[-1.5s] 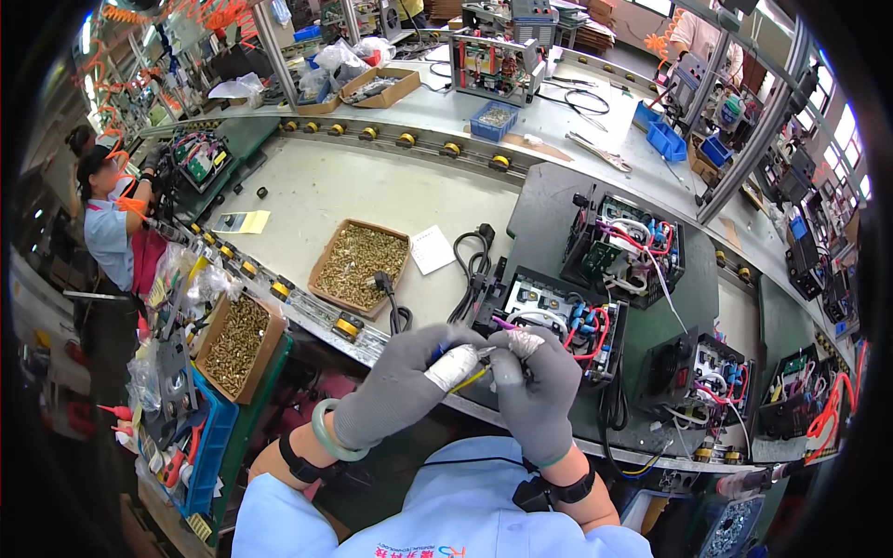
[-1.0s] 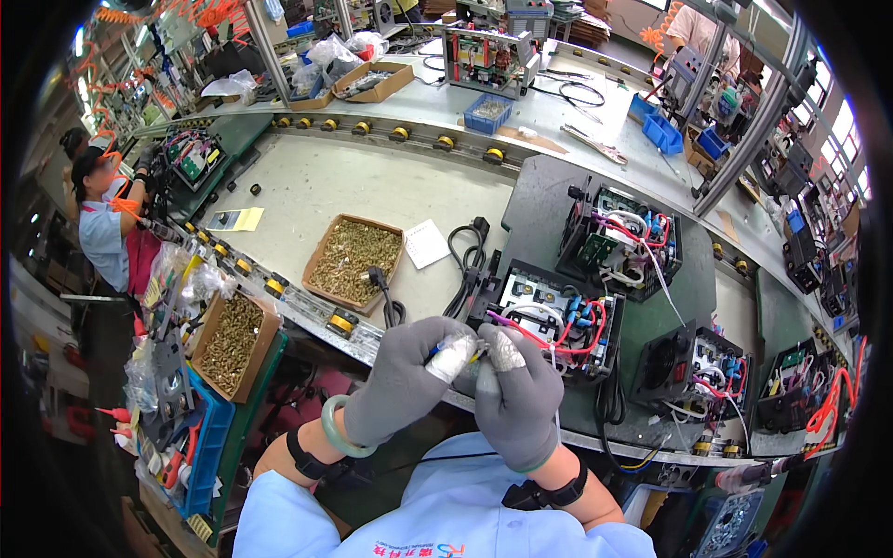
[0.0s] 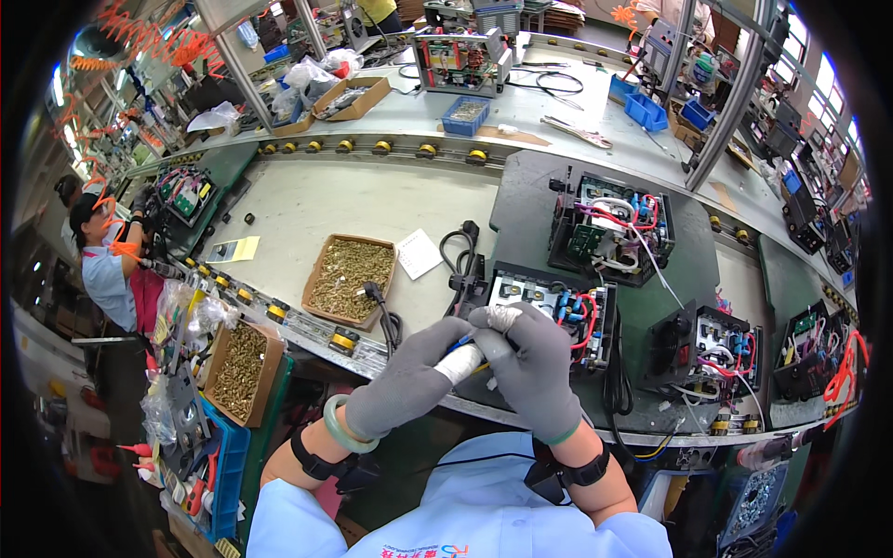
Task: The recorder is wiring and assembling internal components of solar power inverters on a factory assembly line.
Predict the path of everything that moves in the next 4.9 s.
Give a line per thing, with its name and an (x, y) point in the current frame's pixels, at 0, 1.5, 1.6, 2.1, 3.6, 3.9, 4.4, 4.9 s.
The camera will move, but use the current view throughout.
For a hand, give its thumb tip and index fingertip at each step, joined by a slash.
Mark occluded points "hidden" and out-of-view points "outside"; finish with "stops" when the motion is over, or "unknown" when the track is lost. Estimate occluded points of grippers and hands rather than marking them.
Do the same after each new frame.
left hand: (475, 356)/(481, 349) (479, 353)/(491, 348) (478, 349)/(491, 348) (459, 352)/(468, 357) (401, 349)/(405, 346) (409, 338)/(412, 346) (418, 355)/(420, 350) (423, 356)/(420, 364)
right hand: (482, 336)/(477, 318) (502, 361)/(492, 332) (502, 362)/(490, 331) (490, 347)/(487, 327) (406, 317)/(408, 316) (412, 333)/(402, 331) (417, 334)/(414, 324) (423, 330)/(425, 338)

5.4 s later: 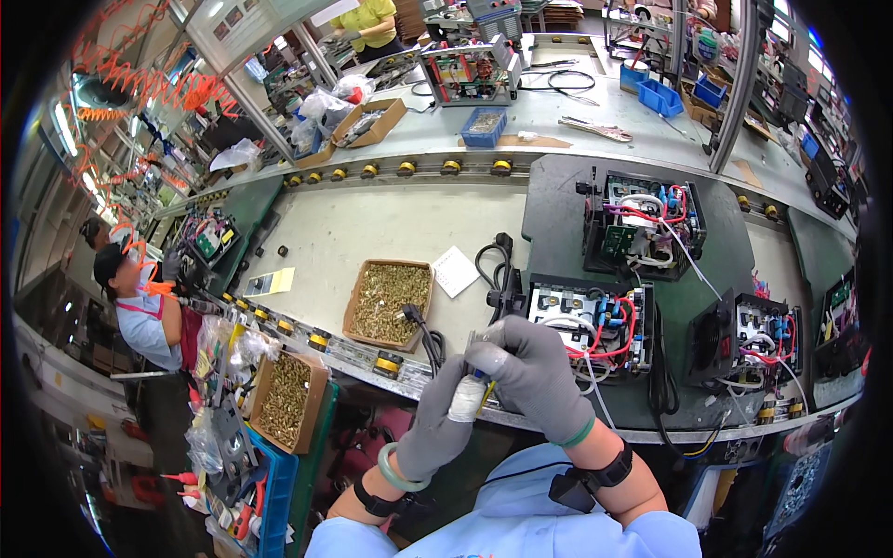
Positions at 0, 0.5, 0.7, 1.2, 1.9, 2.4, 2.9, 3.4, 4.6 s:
black power cord with colored leads: (434, 347) (418, 356) (411, 342) (433, 384) (428, 381) (425, 384) (429, 379) stops
open black inverter chassis: (589, 325) (589, 325) (589, 325) (566, 329) (562, 325) (559, 326) (565, 329) (564, 329) (570, 325)
left hand: (476, 382)/(482, 361) (499, 404)/(508, 410) (491, 368)/(505, 351) (482, 309)/(486, 300) (461, 316)/(488, 299) (485, 304)/(492, 295) (477, 295)/(480, 284) (474, 297)/(474, 293) (480, 297)/(499, 280)
right hand: (468, 353)/(475, 354) (514, 387)/(505, 359) (504, 368)/(503, 344) (544, 315)/(537, 300) (543, 320)/(535, 302) (535, 319)/(527, 302) (540, 322)/(535, 309) (538, 320)/(532, 307) (535, 316)/(529, 302)

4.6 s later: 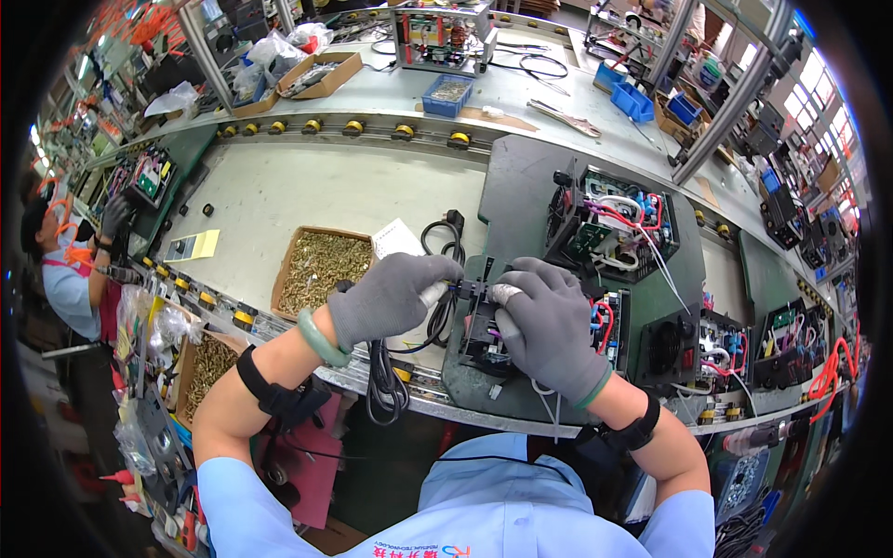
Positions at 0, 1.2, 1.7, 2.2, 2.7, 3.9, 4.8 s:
black power cord with colored leads: (385, 370) (358, 363) (401, 287) (397, 241) (361, 288) (421, 314) (445, 318)
left hand: (444, 285)/(467, 268) (361, 336)/(376, 334) (396, 293)/(406, 281) (409, 272)/(417, 266) (462, 305)/(470, 278) (457, 298)/(457, 291) (541, 286)/(542, 278)
right hand: (506, 311)/(501, 296) (495, 291)/(504, 284) (559, 310)/(566, 305) (558, 297)/(557, 308) (554, 307)/(558, 311) (597, 301)/(590, 309) (578, 295)/(603, 253)

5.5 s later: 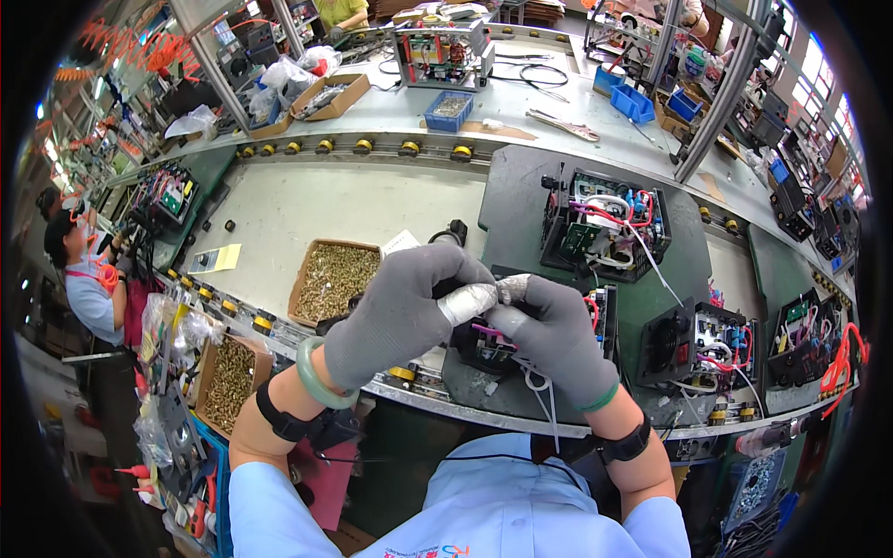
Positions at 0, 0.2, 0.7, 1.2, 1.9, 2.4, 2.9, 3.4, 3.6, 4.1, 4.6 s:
black power cord with colored leads: (366, 304) (360, 309) (398, 297) (406, 294) (417, 291) (411, 293) (384, 301) (371, 303) (363, 298) (395, 303) (370, 301)
left hand: (482, 297)/(480, 298) (489, 318)/(488, 312) (475, 325)/(460, 333) (456, 325)/(456, 330) (459, 325)/(462, 323) (465, 326)/(468, 324) (471, 324)/(459, 326) (476, 319)/(465, 324) (475, 319)/(460, 327) (443, 275)/(437, 280) (488, 297)/(488, 291)
right hand: (493, 312)/(487, 295) (501, 331)/(495, 321) (509, 292)/(514, 286) (513, 326)/(514, 320) (508, 340)/(513, 330) (505, 348)/(504, 335) (524, 329)/(509, 320) (532, 324)/(529, 317) (557, 313)/(549, 312) (541, 287)/(516, 268) (507, 302)/(506, 289)

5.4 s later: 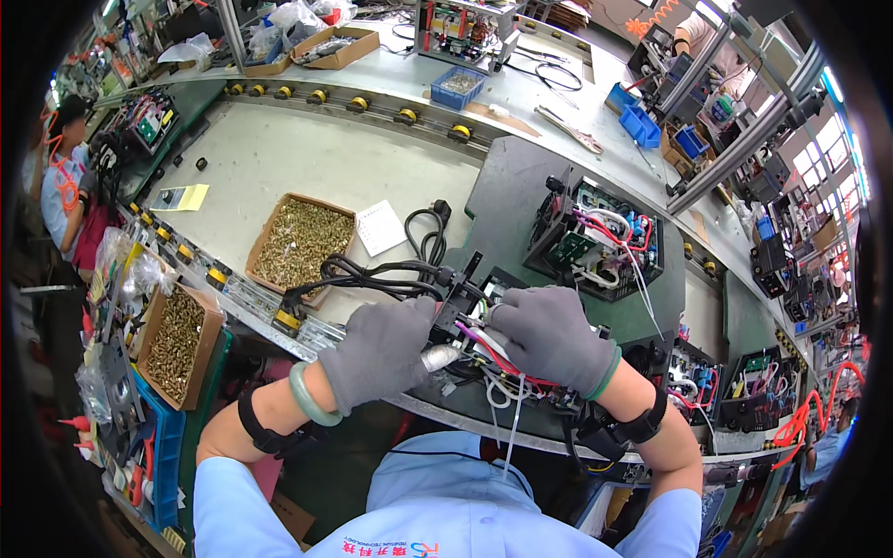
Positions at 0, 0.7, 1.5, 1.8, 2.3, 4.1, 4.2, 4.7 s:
black power cord with colored leads: (363, 275) (377, 273) (425, 275) (432, 278) (433, 292) (387, 333) stops
open black inverter chassis: (509, 335) (510, 342) (513, 336) (516, 339) (507, 335) (510, 358) stops
left hand: (451, 356)/(419, 324) (440, 366)/(422, 329) (426, 286)/(441, 271) (428, 277)/(446, 256) (421, 278)/(445, 262) (418, 277)/(412, 279) (385, 339)/(393, 322) (381, 327)/(385, 318)
right hand: (504, 335)/(503, 331) (496, 332)/(495, 325) (568, 331)/(564, 318) (558, 319)/(551, 316) (527, 337)/(539, 331) (579, 378)/(577, 365) (581, 376)/(578, 360) (582, 374)/(580, 354)

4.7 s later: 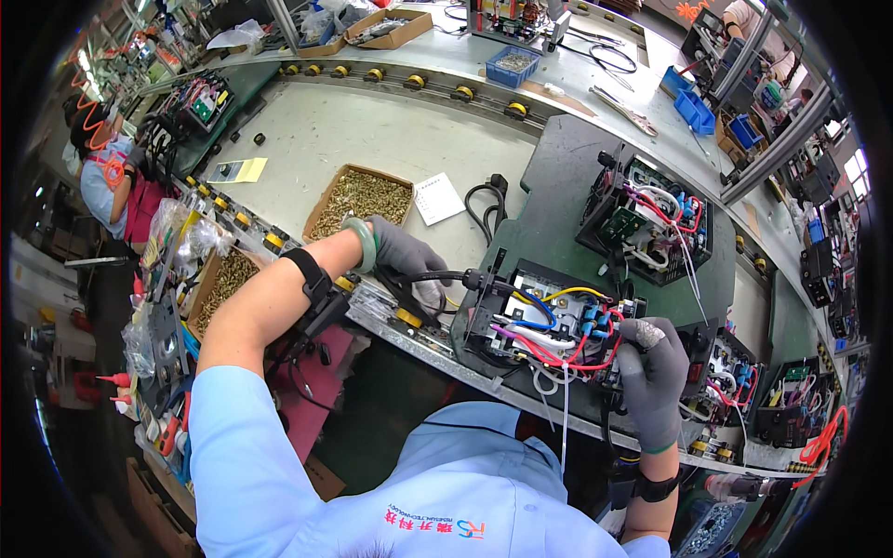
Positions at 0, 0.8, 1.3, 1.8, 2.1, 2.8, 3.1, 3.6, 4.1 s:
black power cord with colored leads: (486, 212) (502, 198) (469, 159) (542, 222) (565, 262) (567, 246) (548, 246) (552, 250) (557, 252)
left hand: (436, 292)/(441, 285) (447, 286)/(455, 284) (488, 110)/(500, 117) (541, 192)/(556, 200) (612, 273)/(621, 253) (607, 217)/(611, 235) (601, 221)/(604, 233) (608, 229)/(614, 238) (647, 223)/(647, 224)
right hand: (627, 350)/(626, 329) (618, 347)/(618, 329) (601, 241)/(614, 197) (609, 235)/(608, 220) (626, 234)/(624, 228) (631, 214)/(614, 214) (614, 212)/(603, 215) (623, 208)/(621, 215) (642, 232)/(653, 199)

